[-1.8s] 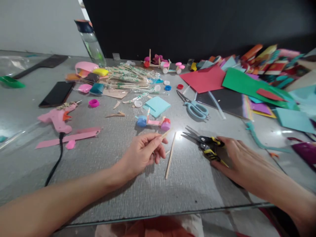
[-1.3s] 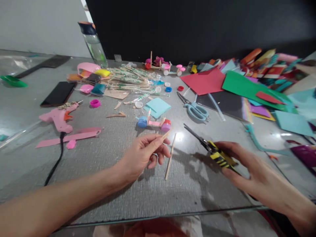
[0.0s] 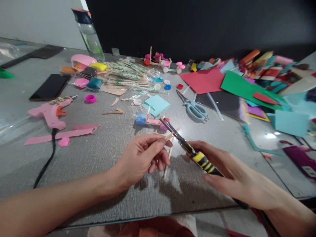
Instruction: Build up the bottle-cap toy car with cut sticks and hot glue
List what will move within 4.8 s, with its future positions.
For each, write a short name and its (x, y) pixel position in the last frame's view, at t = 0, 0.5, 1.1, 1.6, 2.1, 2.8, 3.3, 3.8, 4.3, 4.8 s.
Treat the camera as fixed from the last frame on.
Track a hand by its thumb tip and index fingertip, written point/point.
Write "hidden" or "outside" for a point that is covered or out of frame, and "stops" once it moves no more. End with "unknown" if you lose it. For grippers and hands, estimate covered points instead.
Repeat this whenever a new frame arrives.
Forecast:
yellow and black snips: (198, 157) (198, 158) (198, 159) (199, 159) (198, 157) (194, 154) (190, 150) (196, 136) (199, 132) (203, 129)
short wooden stick: (169, 137) (169, 137) (169, 137) (170, 138) (169, 136) (168, 136) (167, 135) (166, 134) (172, 143) (170, 139)
left hand: (170, 140)/(172, 148) (169, 142)/(172, 149) (170, 142)/(172, 149) (169, 142)/(172, 150) (168, 140)/(171, 152) (168, 141)/(169, 151) (168, 141)/(167, 152) (167, 137)/(169, 144) (170, 145)/(171, 152) (174, 146)/(179, 147)
right hand: (201, 174)/(187, 146) (200, 175)/(186, 146) (200, 178)/(185, 146) (201, 174)/(187, 149) (204, 173)/(183, 148) (199, 167)/(186, 153) (197, 166)/(187, 150) (197, 148)/(196, 139) (190, 137)/(188, 130) (172, 142)/(172, 152)

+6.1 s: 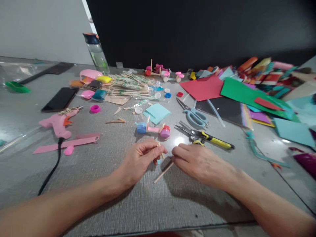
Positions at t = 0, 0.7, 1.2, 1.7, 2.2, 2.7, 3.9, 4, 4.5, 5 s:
short wooden stick: (160, 150) (167, 157) (162, 149) (164, 150) (164, 148) (165, 141) (162, 145) (162, 145) (165, 147) (166, 160)
long wooden stick: (166, 170) (171, 189) (179, 181) (177, 174) (179, 170) (180, 166) (182, 157) (182, 156) (179, 146) (178, 147)
left hand: (165, 148)/(166, 157) (174, 162)/(164, 174) (169, 151)/(170, 161) (171, 153)/(175, 167) (169, 150)/(171, 165) (171, 143)/(166, 158) (163, 141)/(159, 148) (162, 141)/(159, 149) (164, 147)/(166, 148) (163, 155)/(166, 152)
right hand: (177, 161)/(179, 166) (174, 195)/(172, 194) (174, 163)/(174, 163) (166, 161)/(169, 172) (166, 157)/(171, 170) (165, 150)/(167, 161) (199, 147)/(204, 138) (198, 146)/(203, 138) (181, 148)/(182, 154) (183, 150)/(184, 154)

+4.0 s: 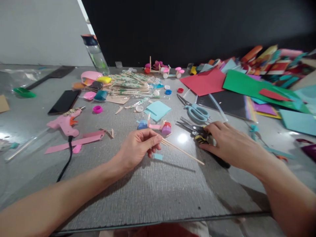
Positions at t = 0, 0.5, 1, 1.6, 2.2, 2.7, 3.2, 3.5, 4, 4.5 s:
yellow and black snips: (200, 133) (200, 133) (200, 133) (200, 133) (200, 133) (200, 133) (200, 133) (200, 133) (203, 139) (208, 143)
short wooden stick: (163, 142) (167, 144) (168, 156) stops
long wooden stick: (183, 151) (180, 141) (180, 143) (177, 147) (174, 152) (174, 155) (172, 150) (189, 125) (182, 117) (180, 114)
left hand: (163, 137)/(160, 145) (166, 144)/(167, 145) (165, 151)/(168, 149) (168, 149)/(168, 147) (173, 155)/(172, 153) (173, 157)/(172, 165) (170, 151)/(168, 161) (166, 138)/(165, 147) (164, 134)/(166, 140) (164, 132)/(165, 138)
right hand: (200, 141)/(205, 134) (182, 144)/(184, 150) (185, 146)/(186, 150) (183, 148)/(183, 153) (176, 152)/(178, 159) (177, 154)/(177, 160) (175, 148)/(174, 152) (200, 131)/(202, 123) (211, 151)/(210, 134) (214, 154)/(209, 138)

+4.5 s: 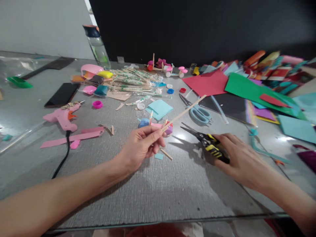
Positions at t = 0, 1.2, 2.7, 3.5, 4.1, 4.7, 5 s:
yellow and black snips: (209, 144) (193, 145) (190, 146) (192, 145) (198, 128) (203, 127) (203, 127)
short wooden stick: (167, 154) (167, 154) (167, 154) (167, 154) (167, 154) (166, 153) (175, 145)
long wooden stick: (184, 113) (185, 108) (185, 113) (166, 133) (167, 134) (166, 136) (168, 140)
left hand: (166, 131)/(167, 137) (167, 131)/(165, 140) (169, 138)/(165, 150) (167, 137)/(165, 146) (165, 137)/(167, 141) (162, 138)/(163, 146) (167, 141)/(166, 149)
right hand: (213, 155)/(209, 139) (194, 156)/(185, 147) (196, 160)/(190, 151) (195, 159)/(194, 152) (191, 134)/(201, 129) (177, 152)/(177, 155) (186, 145)/(186, 147)

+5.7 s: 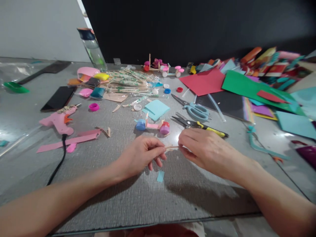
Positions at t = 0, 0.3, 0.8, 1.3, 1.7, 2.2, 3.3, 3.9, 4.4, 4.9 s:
short wooden stick: (172, 147) (171, 147) (170, 146) (166, 144) (168, 143) (166, 146) (169, 146) (170, 146) (171, 146) (173, 150)
left hand: (166, 150)/(166, 156) (168, 148)/(165, 153) (171, 146)/(167, 151) (170, 145)/(167, 150) (169, 146)/(170, 149) (170, 152)/(169, 156) (169, 145)/(167, 150) (171, 145)/(168, 149) (172, 147)/(169, 153) (173, 151)/(167, 158)
right hand: (181, 145)/(183, 150) (181, 147)/(182, 152) (173, 149)/(168, 140) (167, 147)/(166, 148) (170, 146)/(171, 148) (169, 149)/(170, 154) (171, 146)/(172, 151) (170, 148)/(175, 157) (170, 149)/(178, 159) (175, 151)/(181, 159)

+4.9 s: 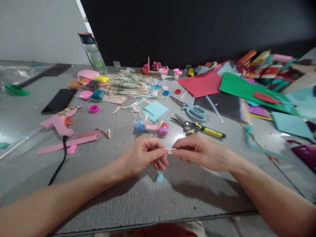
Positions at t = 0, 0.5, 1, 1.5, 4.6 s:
short wooden stick: (171, 149) (169, 148) (168, 146) (165, 150) (146, 177)
long wooden stick: (170, 153) (169, 151) (168, 149) (165, 153) (145, 181)
pink hot glue gun: (60, 122) (60, 122) (60, 122) (60, 122) (97, 98)
left hand: (172, 151)/(166, 158) (172, 149)/(167, 156) (168, 149)/(167, 154) (161, 153)/(156, 157) unknown
right hand: (174, 151)/(180, 159) (169, 150)/(176, 159) (170, 149)/(176, 158) (170, 149)/(170, 152) (110, 97)/(117, 125)

